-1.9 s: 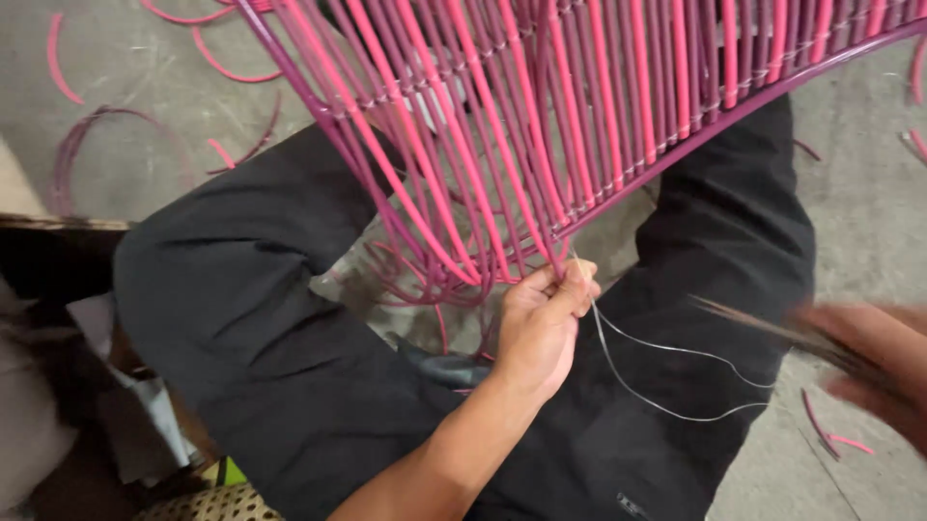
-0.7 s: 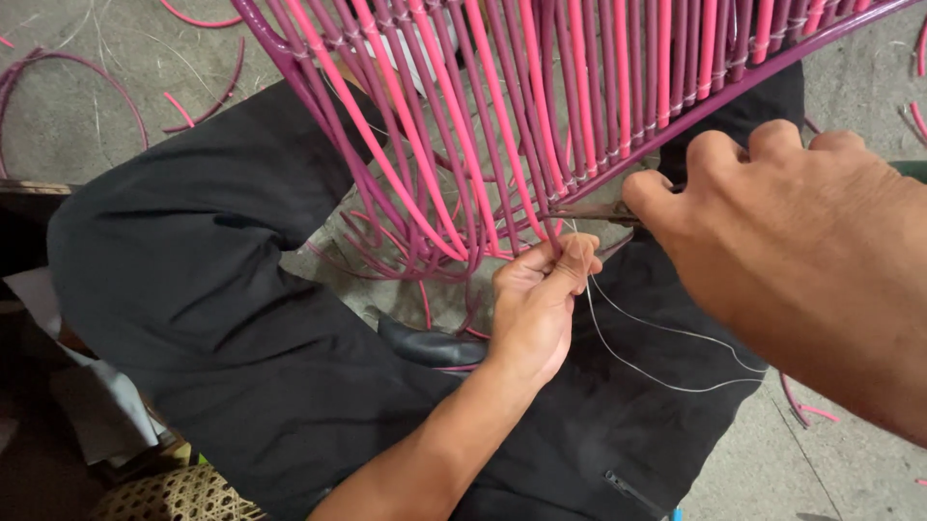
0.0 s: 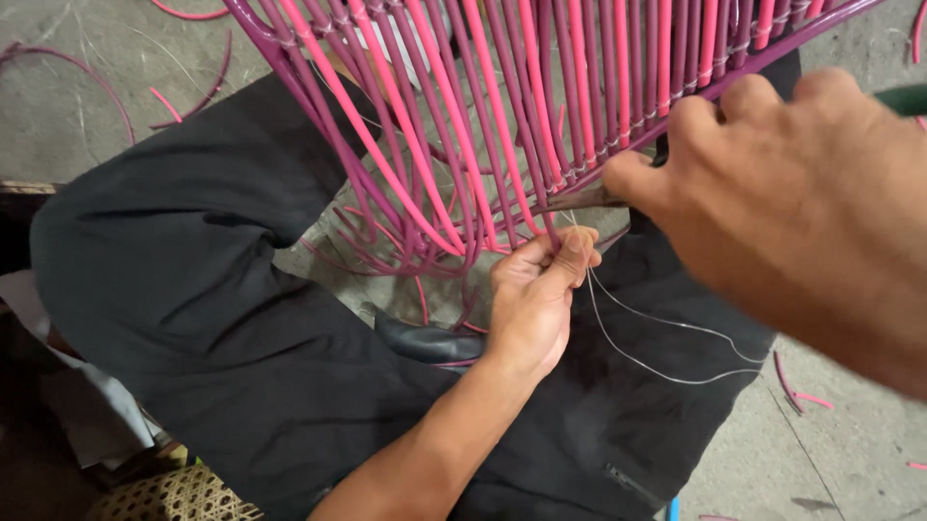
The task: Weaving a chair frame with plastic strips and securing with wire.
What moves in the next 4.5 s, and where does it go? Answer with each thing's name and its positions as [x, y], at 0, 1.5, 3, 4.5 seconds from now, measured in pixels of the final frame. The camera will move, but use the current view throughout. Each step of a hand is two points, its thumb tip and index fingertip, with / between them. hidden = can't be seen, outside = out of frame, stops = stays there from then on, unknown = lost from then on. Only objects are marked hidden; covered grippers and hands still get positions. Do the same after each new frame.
metal scissors with green handles: [605, 194] [628, 197] [647, 260] [646, 201]
thin silver binding wire: [605, 333] [608, 351] [638, 343] [644, 305]
purple plastic strip: [553, 237] [574, 296] hidden hidden
pink plastic strip: [532, 223] [532, 223] [569, 287] [594, 277]
left hand: [576, 238]/[592, 236] [617, 299]/[606, 301] [548, 215]/[571, 243] [587, 221]/[605, 235]
right hand: [684, 214]/[678, 175] [594, 234]/[584, 232] [618, 286]/[611, 272] [693, 241]/[724, 195]

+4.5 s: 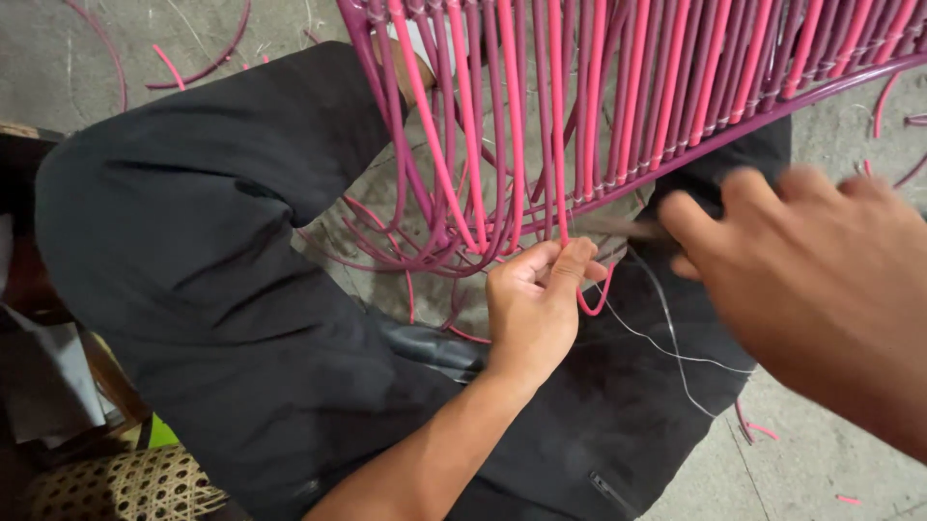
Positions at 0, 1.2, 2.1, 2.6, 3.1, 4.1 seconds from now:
metal scissors with green handles: [645, 230] [645, 225] [613, 217] [606, 233] [609, 225] [600, 287]
thin silver binding wire: [630, 327] [622, 335] [590, 336] [573, 326] [571, 300] [555, 218]
pink plastic strip: [582, 297] [578, 308] [552, 285] hidden hidden hidden
purple plastic strip: hidden hidden [522, 220] [538, 288] [528, 299] [531, 232]
left hand: [585, 242]/[597, 258] [579, 254]/[590, 264] [563, 292]/[557, 283] [532, 228]/[534, 247] [518, 217]/[530, 257] [549, 227]/[569, 229]
right hand: [685, 272]/[715, 233] [691, 227]/[693, 204] [577, 242]/[568, 242] [581, 252]/[574, 241] [575, 250]/[571, 241] [583, 309]/[581, 299]

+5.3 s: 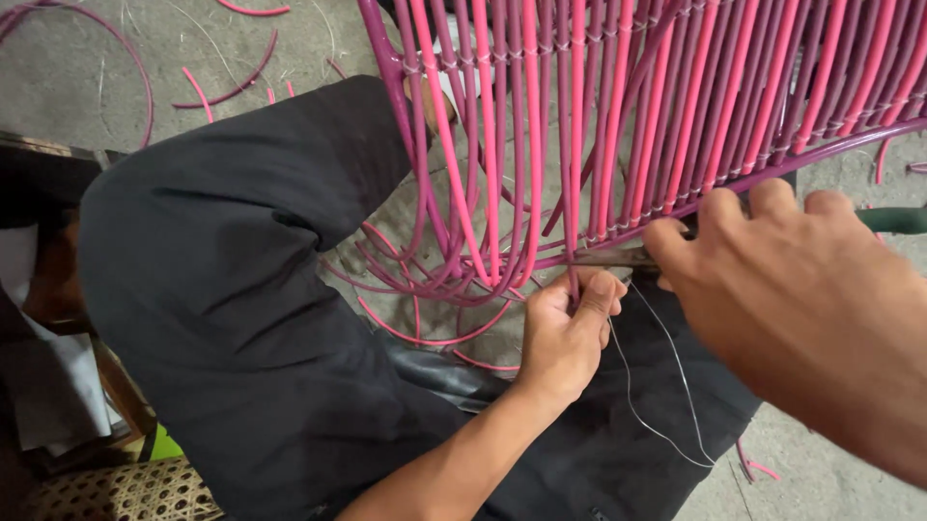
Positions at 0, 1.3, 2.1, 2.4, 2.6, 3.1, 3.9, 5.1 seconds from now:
thin silver binding wire: [627, 369] [667, 347] [636, 229] [634, 230] [646, 234] [636, 247] [629, 438] [610, 275]
pink and purple woven chair frame: [630, 101] [630, 101] [630, 101] [630, 101] [630, 101] [630, 101] [630, 101] [765, 10]
left hand: [604, 277]/[617, 294] [677, 405]/[664, 410] [669, 214]/[716, 143] [617, 221]/[620, 179] [689, 148]/[642, 123] [698, 154]/[652, 172] [681, 178]/[652, 201] [609, 229]/[585, 232]
right hand: [695, 289]/[719, 251] [858, 368]/[834, 354] [649, 253]/[623, 257] [646, 254]/[620, 259] [657, 256]/[628, 256] [647, 277]/[625, 278] [644, 279]/[622, 282] [620, 307]/[600, 305]

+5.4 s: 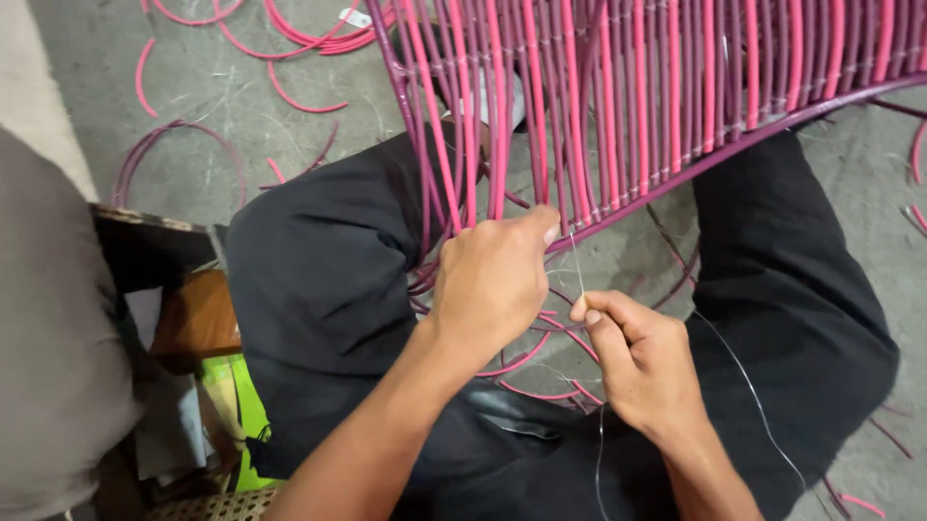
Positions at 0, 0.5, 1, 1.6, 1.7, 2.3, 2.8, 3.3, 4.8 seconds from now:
thin silver binding wire: [581, 289] [564, 248] [652, 350] [656, 307] [651, 319] [648, 336] [648, 347] [627, 308] [647, 458]
pink and purple woven chair frame: [616, 87] [598, 101] [590, 96] [614, 115] [616, 112] [610, 112] [607, 108] [615, 79] [628, 88]
left hand: [547, 241]/[547, 238] [546, 239]/[551, 222] [543, 238]/[547, 207] [553, 254]/[564, 237] [549, 257]/[557, 243] [537, 253]/[548, 258] [540, 256]/[542, 262] [521, 270]/[535, 249] [602, 417]/[621, 417]
right hand: [593, 315]/[579, 315] [597, 271]/[566, 247] [550, 190]/[525, 180] [566, 272]/[551, 249] [560, 261]/[541, 243] [530, 245]/[525, 225] [544, 253]/[533, 241] [579, 364]/[570, 369] unknown

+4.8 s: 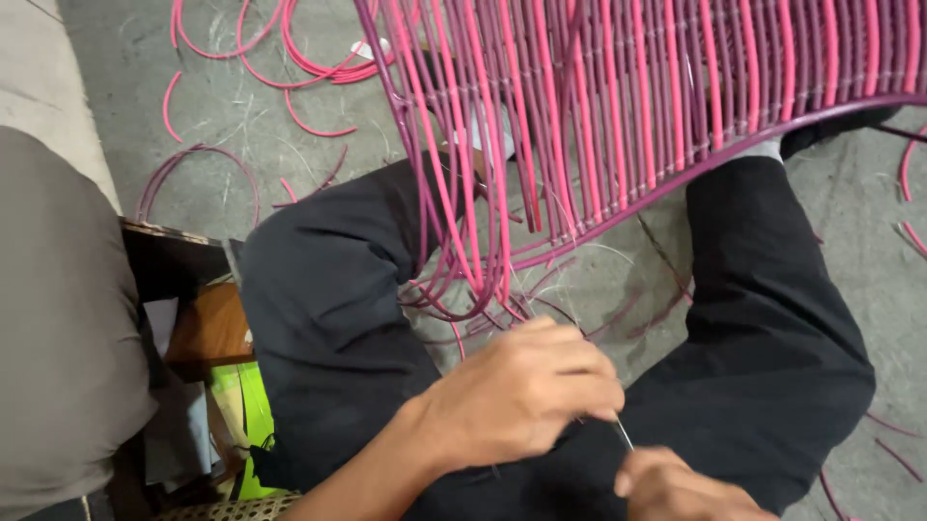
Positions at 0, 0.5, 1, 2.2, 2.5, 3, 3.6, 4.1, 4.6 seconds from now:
thin silver binding wire: [623, 431] [632, 445] [626, 463] [655, 343] [673, 309] [701, 275] [645, 322] [551, 222] [595, 294]
pink and purple woven chair frame: [608, 101] [608, 101] [608, 101] [593, 112] [590, 119] [586, 114] [574, 135] [568, 137] [581, 132]
left hand: [582, 396]/[599, 394] [597, 439]/[603, 437] [594, 473]/[591, 468] [562, 244]/[545, 199] [551, 228]/[543, 195] [552, 240]/[540, 218] [550, 239]/[529, 209] [546, 233]/[537, 196] [551, 235]/[548, 213]

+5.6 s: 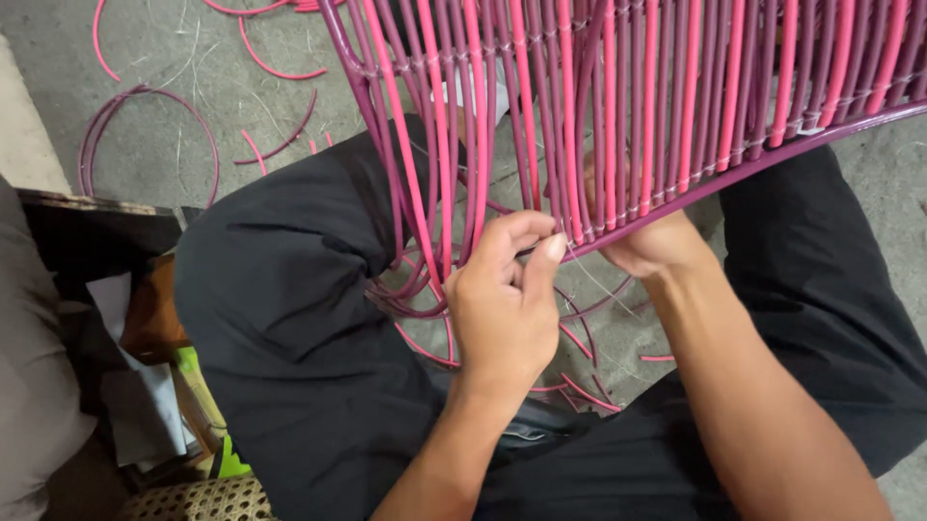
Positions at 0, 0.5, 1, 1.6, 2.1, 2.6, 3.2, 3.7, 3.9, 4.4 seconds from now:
thin silver binding wire: [594, 278] [584, 265] [573, 264] [575, 264] [595, 288] [594, 284] [597, 298] [696, 445] [699, 462] [530, 416]
pink and purple woven chair frame: [608, 101] [622, 103] [628, 108] [633, 128] [653, 140] [619, 134] [675, 127] [675, 127] [734, 67] [672, 94]
left hand: [554, 236]/[543, 217] [538, 247]/[542, 202] [539, 251]/[547, 206] [543, 261]/[554, 219] [571, 293]/[559, 249] [545, 295]/[552, 275] [521, 343]/[519, 335] [504, 378]/[512, 382] [515, 265]/[536, 242] [547, 249]/[543, 244]
right hand: [604, 170]/[600, 190] [562, 194]/[548, 203] [570, 165]/[552, 178] [536, 253]/[535, 235] [529, 274]/[520, 247] [530, 271]/[520, 261] [610, 284]/[596, 272] [540, 399]/[544, 400] [494, 406]/[493, 400] outside

